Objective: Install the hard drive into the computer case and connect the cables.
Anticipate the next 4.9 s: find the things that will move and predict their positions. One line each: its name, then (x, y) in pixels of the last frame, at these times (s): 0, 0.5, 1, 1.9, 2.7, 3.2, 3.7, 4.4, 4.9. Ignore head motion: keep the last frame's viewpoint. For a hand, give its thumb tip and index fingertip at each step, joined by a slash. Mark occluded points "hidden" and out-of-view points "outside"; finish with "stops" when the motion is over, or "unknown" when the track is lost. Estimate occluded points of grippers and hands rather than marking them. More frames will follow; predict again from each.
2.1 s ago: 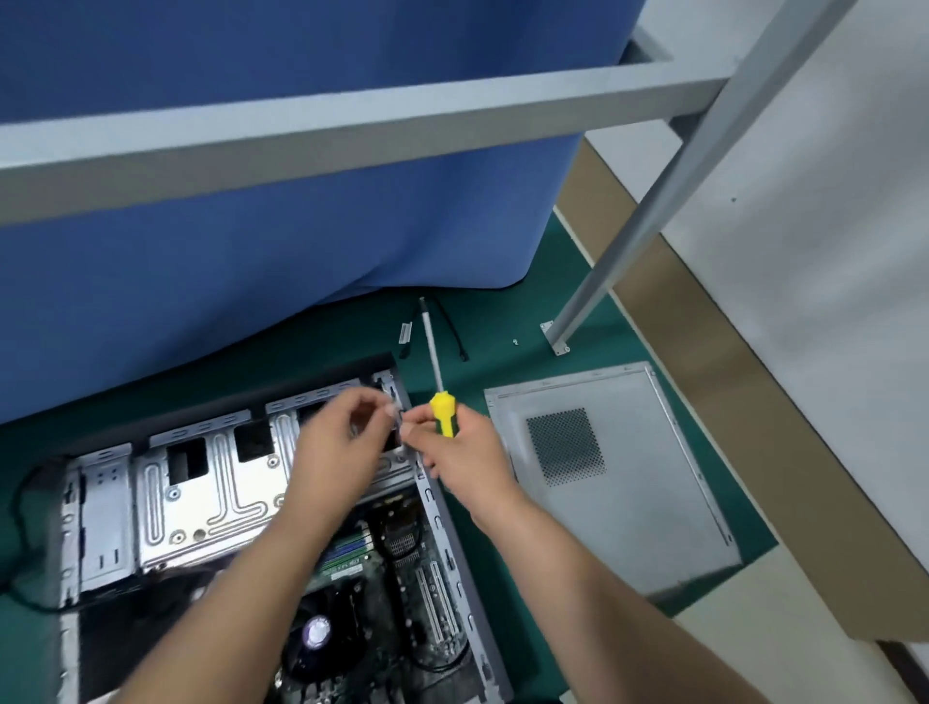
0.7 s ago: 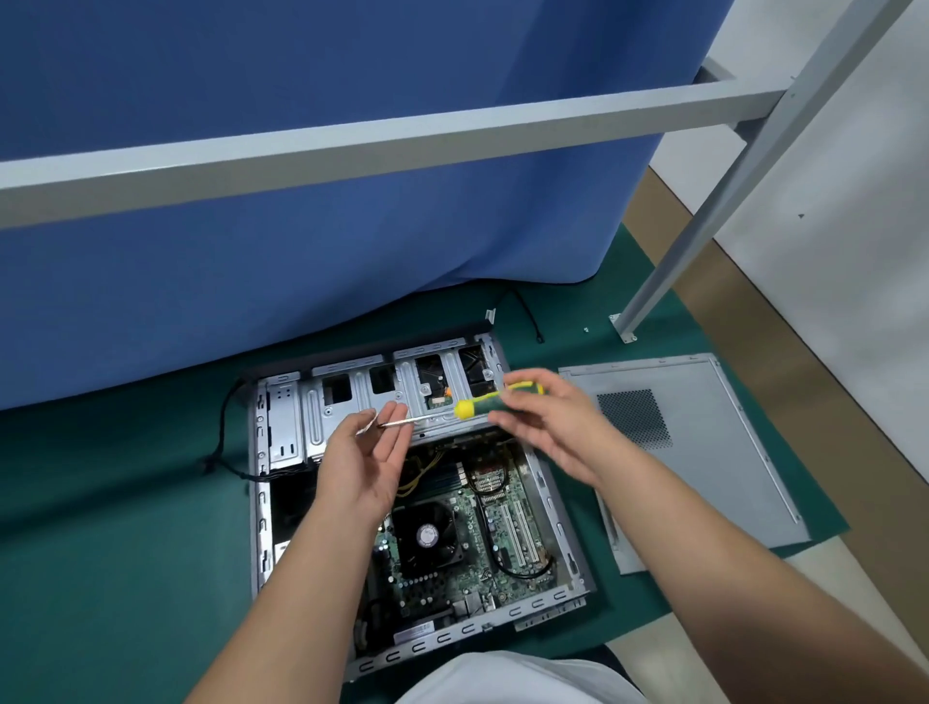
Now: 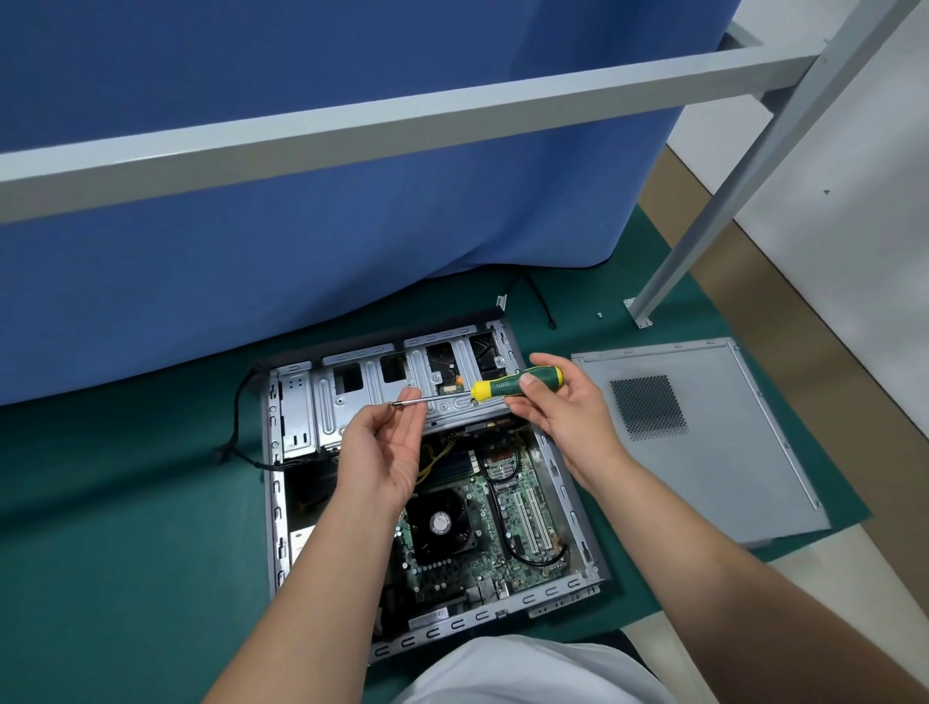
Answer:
yellow and green screwdriver: (483, 390) (482, 392) (498, 395) (559, 303) (533, 304) (513, 312) stops
small screw: (395, 404) (394, 408) (411, 396) (503, 344) (501, 350) (502, 351) hidden hidden hidden
left hand: (397, 408)/(398, 403) (397, 410)/(400, 407) (415, 400)/(426, 399) (498, 427)/(488, 375) (499, 425)/(487, 375) (510, 422)/(492, 375) (517, 332)/(510, 335) stops
right hand: (524, 377)/(531, 357) (519, 383)/(524, 356) (541, 389)/(554, 379) (582, 275)/(593, 255) (539, 283)/(545, 252) (494, 292)/(504, 261) (483, 278)/(514, 263) (504, 274)/(529, 278) (487, 269)/(548, 280)

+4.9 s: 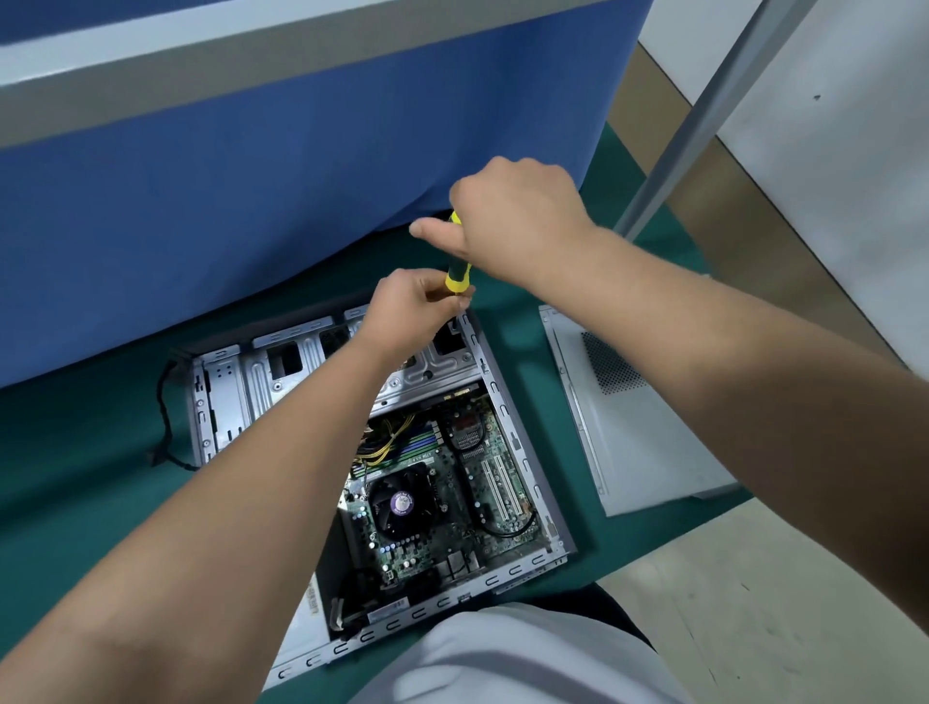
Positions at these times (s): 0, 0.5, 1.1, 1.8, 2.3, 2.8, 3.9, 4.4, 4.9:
yellow and green screwdriver: (459, 276) (457, 282) (457, 291) (486, 270) (527, 381) (527, 395) hidden hidden (477, 530)
open computer case: (376, 479) (376, 479) (376, 479) (376, 479) (376, 479) (376, 479) (377, 466) (374, 457) (374, 457)
black SATA power cable: (174, 460) (174, 460) (174, 460) (174, 460) (174, 460) (174, 460) (173, 466) (346, 478) (477, 456)
left hand: (470, 300)/(466, 299) (470, 302)/(454, 300) (467, 305)/(448, 303) (426, 377)/(421, 345) (419, 404)/(419, 356) (420, 409)/(418, 356) (197, 467)/(194, 449) (341, 507)/(349, 465) (370, 488)/(364, 538)
right hand: (414, 229)/(489, 237) (408, 227)/(493, 234) (420, 244)/(468, 235) (508, 225)/(535, 232) (542, 400)/(556, 398) (541, 424)/(552, 413) (464, 429)/(484, 370) (326, 373)/(307, 398) (500, 360)/(477, 367)

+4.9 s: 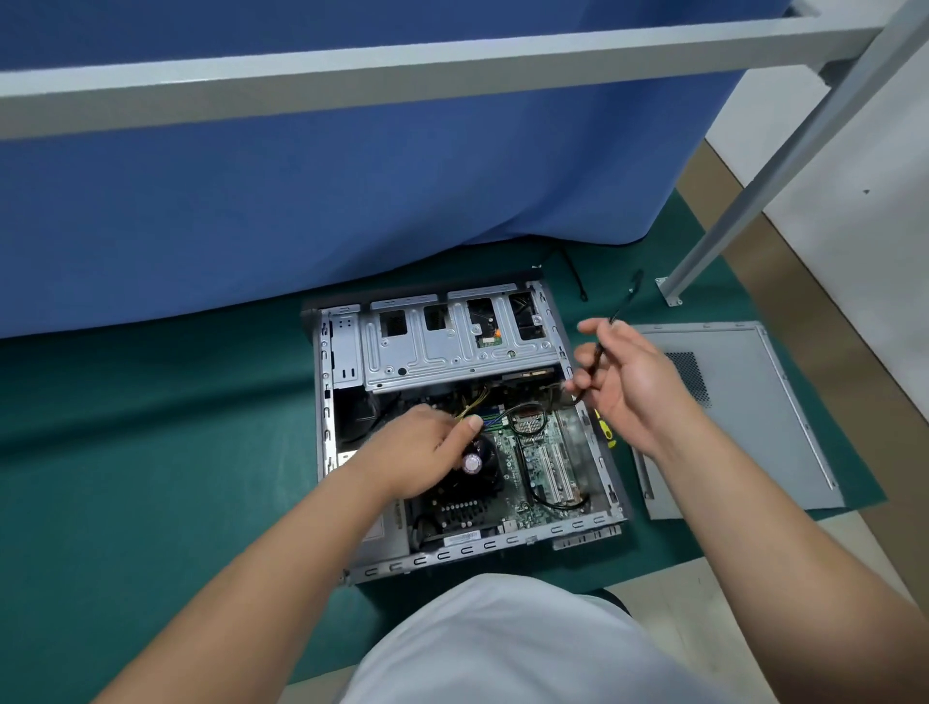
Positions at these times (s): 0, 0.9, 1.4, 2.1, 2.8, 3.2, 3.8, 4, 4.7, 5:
black SATA power cable: (569, 402) (563, 478) (551, 478) (551, 456) (542, 453) (542, 452) (536, 451) (535, 453) (534, 455) (536, 479)
left hand: (477, 415)/(452, 471) (432, 478)/(415, 466) (516, 413)/(516, 410) (539, 396)/(549, 394) (523, 381)/(517, 373) (533, 379)/(500, 333) (530, 378)/(496, 335) (529, 377)/(496, 335) (531, 378)/(499, 336) (513, 330)/(498, 311)
right hand: (595, 330)/(576, 333) (558, 426)/(545, 415) (543, 420)/(544, 428) (564, 394)/(554, 382) (555, 383)/(553, 380) (558, 380)/(553, 380) (555, 381)/(558, 371) (556, 381)/(559, 371) (557, 380)/(556, 375) (576, 343)/(570, 339)

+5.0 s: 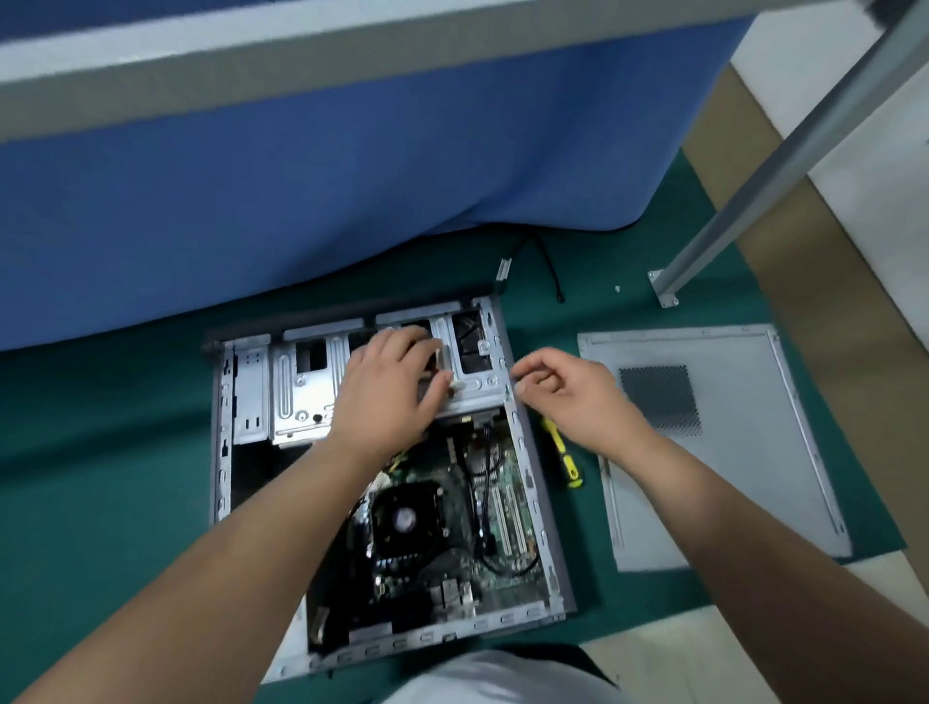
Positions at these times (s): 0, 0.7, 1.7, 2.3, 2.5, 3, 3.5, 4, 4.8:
black SATA data cable with white label: (534, 235) (535, 231) (429, 382) (376, 422) (365, 404) (353, 369) (385, 395) (384, 393) (418, 390)
left hand: (444, 369)/(433, 338) (435, 327)/(419, 287) (415, 374)/(447, 401) (379, 413)/(412, 403) (375, 406)/(395, 394) (369, 374)/(386, 366) (394, 403)/(408, 375) (403, 414)/(417, 395) (443, 472)/(445, 461)
right hand: (521, 386)/(514, 380) (558, 298)/(570, 294) (517, 385)/(512, 376) (445, 439)/(449, 416) (416, 493)/(409, 489) (414, 517)/(407, 502) (435, 524)/(435, 507) (430, 527)/(432, 510) (444, 484)/(455, 467)

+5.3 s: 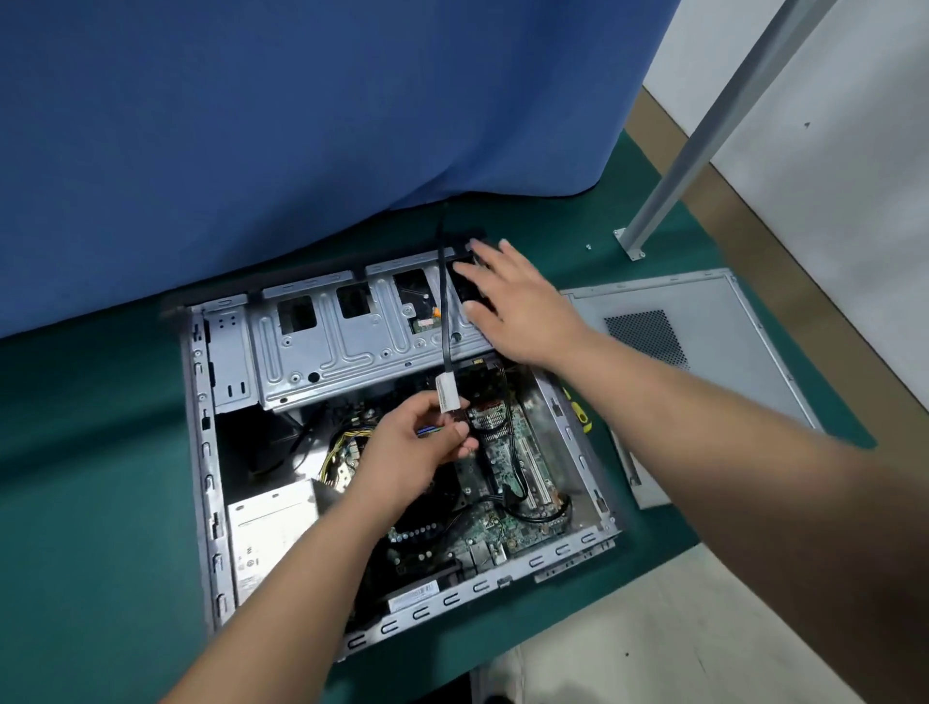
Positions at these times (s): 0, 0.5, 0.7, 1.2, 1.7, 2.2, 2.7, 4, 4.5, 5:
black SATA data cable with white label: (444, 312) (444, 306) (442, 291) (488, 296) (493, 298) (492, 304) (500, 308) (516, 326) (488, 307) (501, 313)
left hand: (459, 428)/(461, 410) (465, 418)/(457, 407) (479, 412)/(468, 398) (476, 402)/(473, 402) (478, 401)/(472, 406) (475, 397)/(478, 398) (469, 396)/(478, 401) stops
right hand: (465, 302)/(459, 267) (446, 297)/(445, 244) stops

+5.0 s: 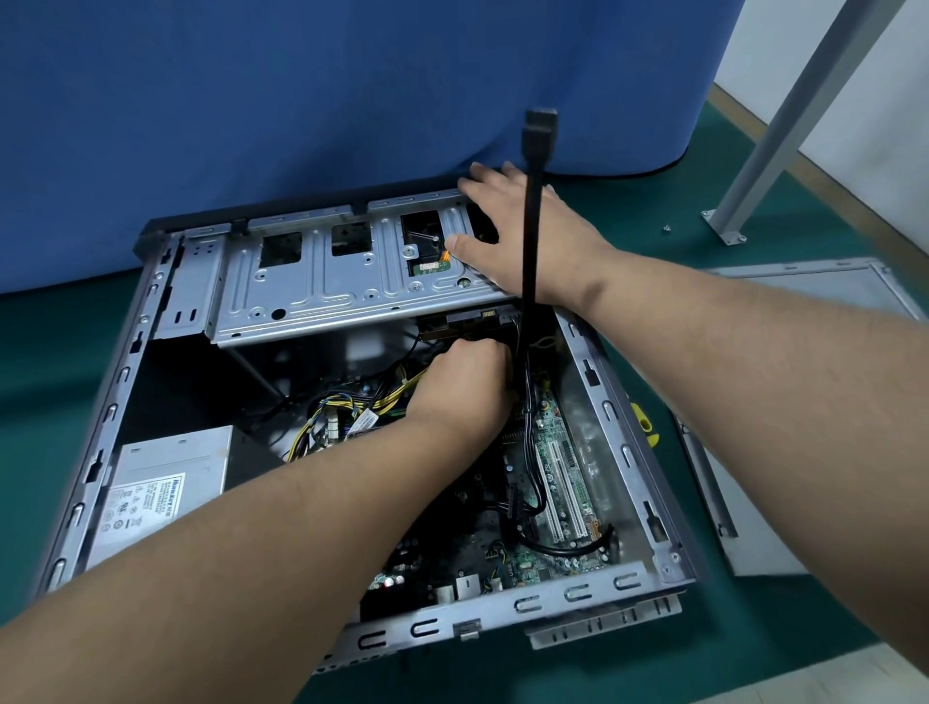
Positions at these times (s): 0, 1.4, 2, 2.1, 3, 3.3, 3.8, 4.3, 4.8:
black SATA data cable with white label: (530, 261) (517, 237) (493, 241) (496, 243) (524, 329) (524, 329) (495, 300) (513, 378) (495, 395)
left hand: (496, 384)/(491, 387) (492, 387)/(486, 387) (496, 387)/(475, 386) (495, 388)/(474, 386) (359, 271)/(367, 227) (355, 267)/(362, 219) (361, 269)/(368, 229) (492, 419)/(521, 432) (471, 404)/(487, 394)
right hand: (450, 233)/(463, 175) (451, 232)/(466, 175) (452, 234)/(465, 175) (451, 233)/(464, 175) (453, 233)/(468, 180) (465, 226)/(464, 183) (505, 242)/(497, 241) (505, 323)/(510, 334) (511, 378)/(515, 399)

